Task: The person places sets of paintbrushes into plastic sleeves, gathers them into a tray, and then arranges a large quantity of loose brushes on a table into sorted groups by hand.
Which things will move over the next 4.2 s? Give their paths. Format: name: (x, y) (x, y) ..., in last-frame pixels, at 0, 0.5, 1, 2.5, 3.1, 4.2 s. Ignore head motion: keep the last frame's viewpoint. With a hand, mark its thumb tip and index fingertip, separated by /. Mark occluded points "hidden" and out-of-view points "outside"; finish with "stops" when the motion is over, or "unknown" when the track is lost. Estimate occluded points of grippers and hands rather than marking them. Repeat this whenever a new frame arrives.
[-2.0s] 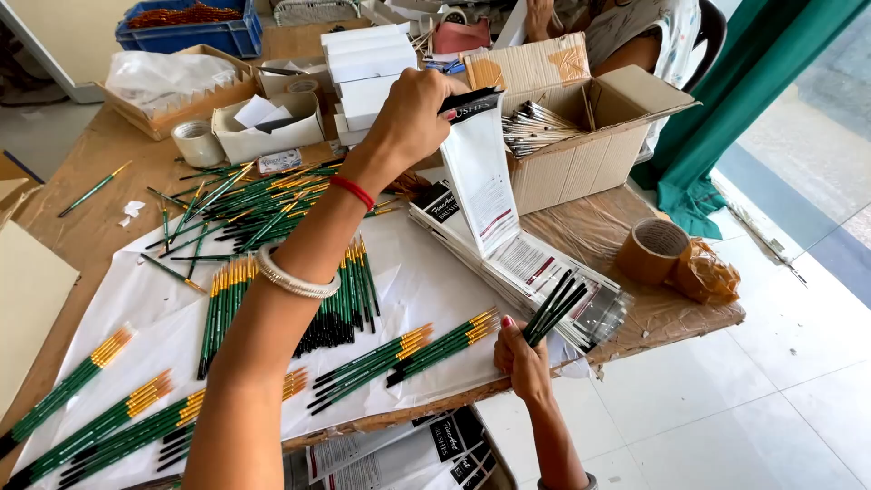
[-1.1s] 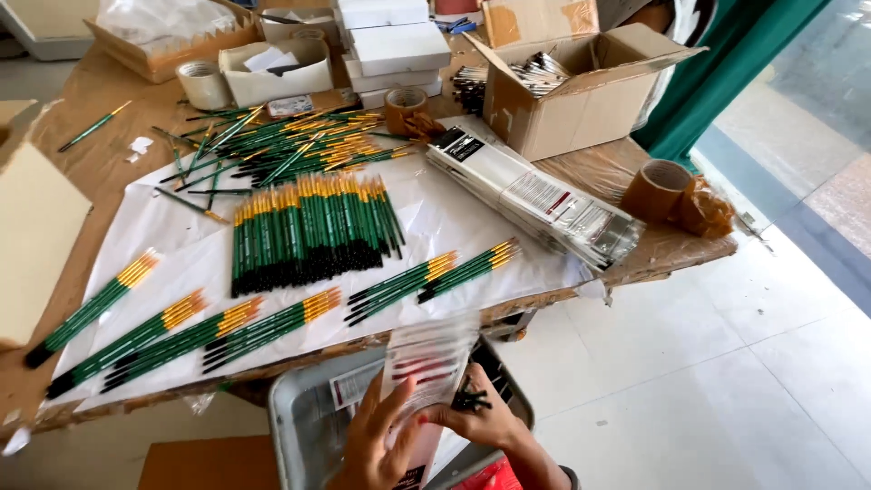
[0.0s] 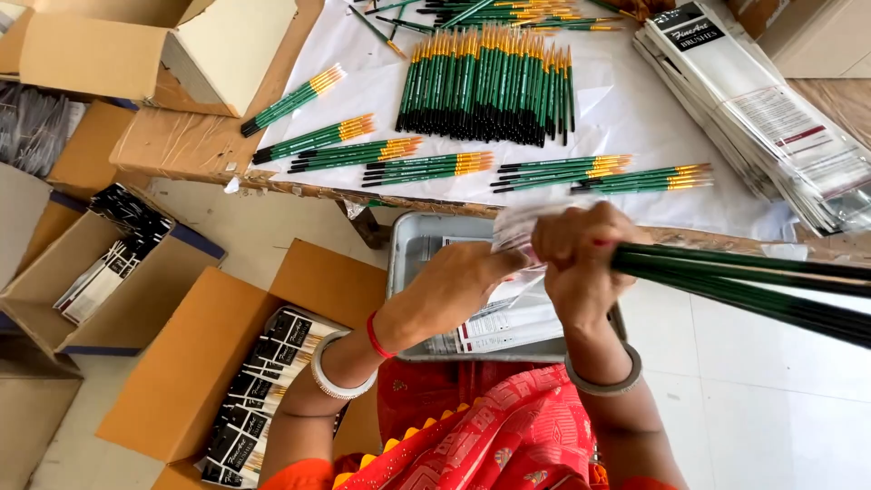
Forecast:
set of green paintbrushes: (642, 180) (642, 180) (642, 180) (634, 184) (835, 146) hidden
bunch of printed plastic sleeves: (520, 245) (498, 219) (421, 186) (467, 235) (456, 221) (498, 163)
printed plastic sleeve: hidden hidden (504, 273) (530, 299) stops
left hand: (501, 273)/(522, 259) (489, 252)/(486, 239) (424, 245)/(439, 216) (469, 267)/(469, 254) (463, 250)/(460, 240) (503, 220)/(499, 210)
right hand: (637, 237)/(600, 253) (611, 182)/(593, 172) (528, 285)/(530, 277) (635, 200)/(645, 159) (781, 144)/(760, 151) (545, 222)/(555, 204)

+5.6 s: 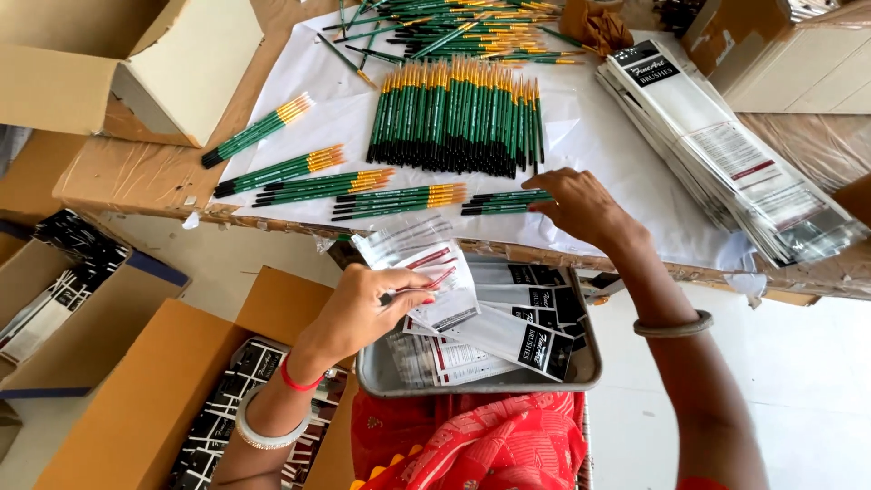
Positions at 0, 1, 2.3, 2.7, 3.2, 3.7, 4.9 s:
set of green paintbrushes: (517, 203) (536, 217) (563, 262) (530, 223) hidden hidden hidden
bunch of printed plastic sleeves: (425, 272) (447, 278) (454, 289) (465, 281) (442, 232) (324, 239) (372, 310)
printed plastic sleeve: hidden hidden hidden hidden (451, 300) (454, 336) (481, 339)
left hand: (429, 298)/(431, 281) (442, 287)/(454, 258) (446, 313)/(456, 300) (454, 297)/(464, 283) (441, 278)/(431, 272) (333, 253)/(332, 212) (390, 344)/(383, 327)
right hand: (529, 209)/(525, 188) (484, 240)/(489, 234) (503, 261)/(495, 275) (481, 232)/(489, 255) (469, 295)/(474, 269) (472, 321)/(462, 285) (396, 291)/(420, 311)

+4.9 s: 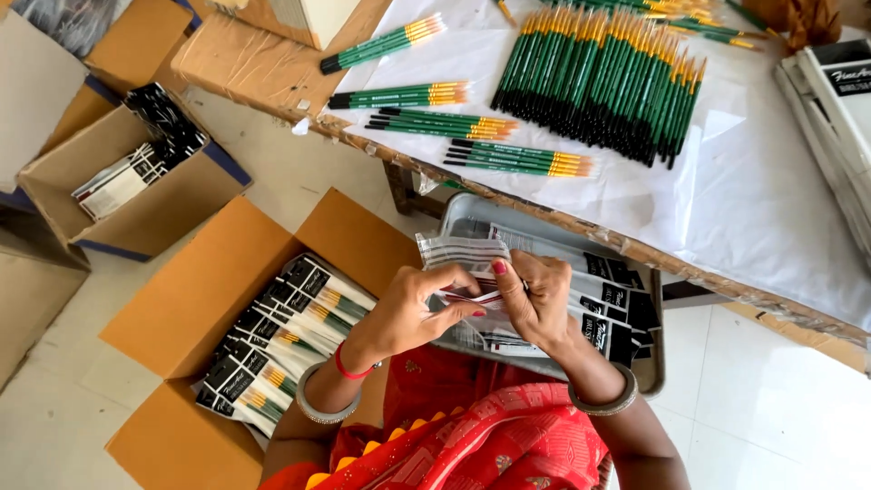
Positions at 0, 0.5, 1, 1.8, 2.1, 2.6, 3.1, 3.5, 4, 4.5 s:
set of green paintbrushes: (517, 159) (504, 147) (500, 161) (771, 288) (676, 267) hidden hidden hidden hidden hidden
set of green paintbrushes: (441, 125) (441, 125) (441, 125) (441, 125) (441, 125) (441, 125) (441, 125) (441, 125) (410, 114) (668, 144)
bunch of printed plastic sleeves: (465, 272) (438, 287) (439, 287) (589, 264) (579, 274) (523, 198) (482, 201) (469, 245) (475, 250) (519, 242)
printed plastic sleeve: hidden hidden hidden hidden hidden (551, 244) (545, 323) stops
left hand: (475, 311)/(473, 292) (439, 320)/(414, 326) (432, 308)/(412, 311) (585, 291)/(611, 274) (585, 286)/(581, 272) (531, 253)/(522, 224) (492, 227)/(499, 192) (471, 278)/(475, 263) (477, 285)/(477, 273) (518, 274)/(525, 252)
right hand: (499, 259)/(514, 287) (522, 154)/(523, 132) (500, 155)/(494, 140) (668, 233)/(640, 265) (835, 209)/(751, 188) (563, 278)/(560, 255) (523, 188)/(508, 184) (494, 193)/(491, 220) (417, 130)/(430, 107) (633, 127)/(618, 168)

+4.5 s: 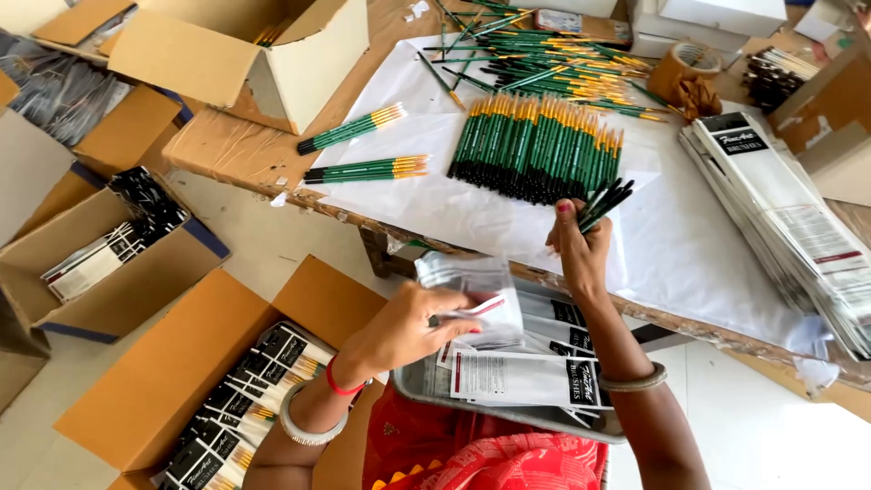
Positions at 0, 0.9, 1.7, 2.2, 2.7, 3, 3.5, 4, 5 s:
set of green paintbrushes: (365, 170) (365, 170) (365, 170) (365, 170) (347, 152) (571, 193) (598, 249) hidden hidden
bunch of printed plastic sleeves: (476, 302) (535, 283) (449, 277) (449, 300) (442, 300) (459, 284) (507, 282) (521, 270) (504, 323)
printed plastic sleeve: hidden (525, 323) (514, 366) (514, 366) (514, 366) (514, 366) (514, 366) (514, 366) hidden
printed plastic sleeve: hidden hidden hidden hidden hidden hidden hidden (504, 309) (510, 347)
left hand: (478, 331)/(482, 310) (535, 309)/(527, 293) (458, 292)/(465, 253) (453, 339)/(455, 325) (446, 336)/(444, 326) (466, 328)/(471, 304) (507, 308)/(537, 290) (513, 295)/(505, 288) (516, 336)/(519, 297)
right hand: (564, 200)/(559, 233) (549, 323)/(560, 304) (479, 244)/(468, 256) (411, 188)/(399, 168) (373, 160)/(364, 152) (534, 188)/(530, 221) (531, 253)/(552, 286) (532, 327)/(545, 294) (539, 288)/(522, 311)

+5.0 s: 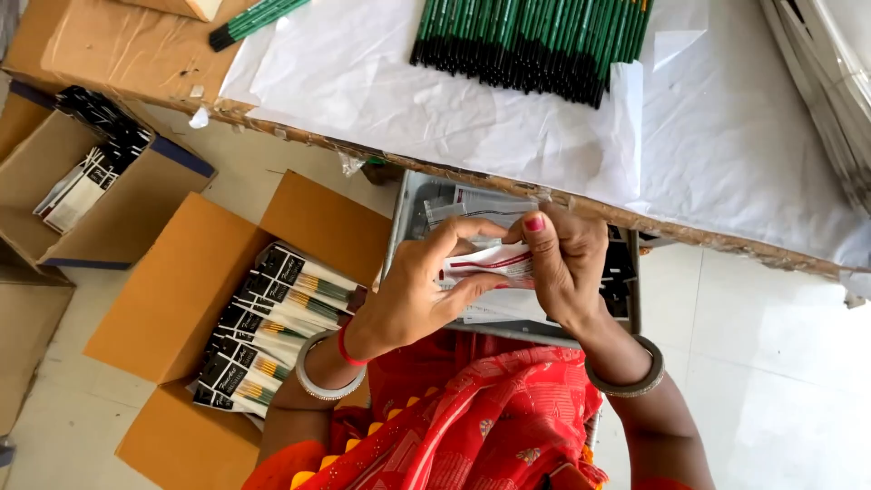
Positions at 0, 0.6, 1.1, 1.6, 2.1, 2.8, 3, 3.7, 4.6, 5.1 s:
set of green paintbrushes: (259, 16) (259, 16) (259, 16) outside outside (686, 207) (662, 241) hidden hidden hidden
bunch of printed plastic sleeves: (487, 261) (463, 252) (437, 149) (426, 148) (418, 161) (525, 205) (532, 211) (522, 246) (509, 287) (509, 287)
grey metal tray: (514, 261) (514, 261) (514, 261) (514, 261) (514, 261) (514, 261) (514, 261) (514, 261) (501, 278) (511, 282)
left hand: (501, 280)/(503, 232) (446, 271)/(442, 229) (395, 124)/(397, 113) (386, 115)/(387, 101) (376, 110)/(371, 108) (513, 236)/(535, 219) (529, 247)/(534, 225) (525, 250)/(526, 215) (386, 286)/(381, 253) (520, 368)/(571, 348)
right hand: (533, 214)/(514, 239) (464, 205)/(462, 219) outside outside (336, 4)/outside (605, 195)/(585, 225) (654, 134)/(625, 126) (537, 270)/(535, 261) (629, 335)/(635, 321) (582, 277)/(581, 243)

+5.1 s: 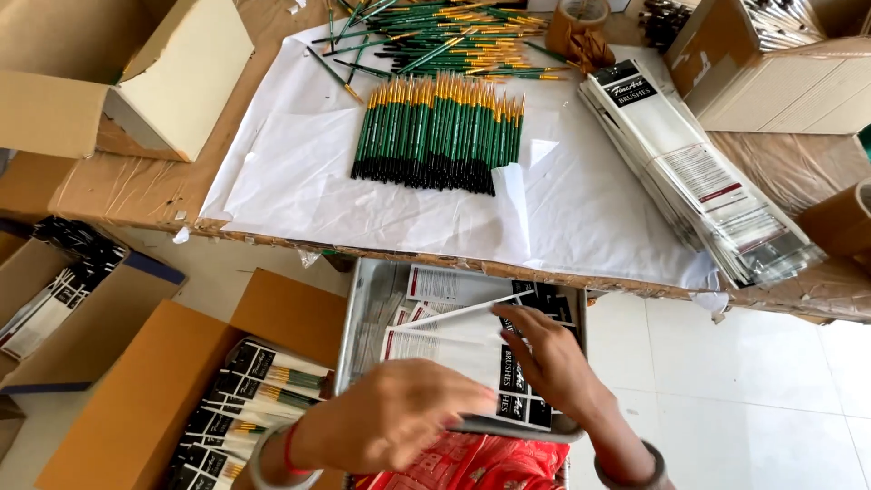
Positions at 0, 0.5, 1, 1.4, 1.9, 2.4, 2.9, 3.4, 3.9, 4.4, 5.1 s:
large bunch of green paintbrushes: hidden (533, 133) (525, 133) (517, 137) (557, 123) (523, 137) (518, 146) (517, 142) (514, 144) (519, 145) (525, 138)
right hand: (508, 333)/(504, 303) (533, 214)/(545, 184) (529, 126)/(533, 130) (508, 120)/(541, 126) (542, 114)/(551, 128) (494, 170)/(485, 172) (493, 203)/(485, 198) (491, 204)/(486, 193) (492, 206)/(488, 187) (493, 209)/(485, 204) (496, 191)/(479, 179)

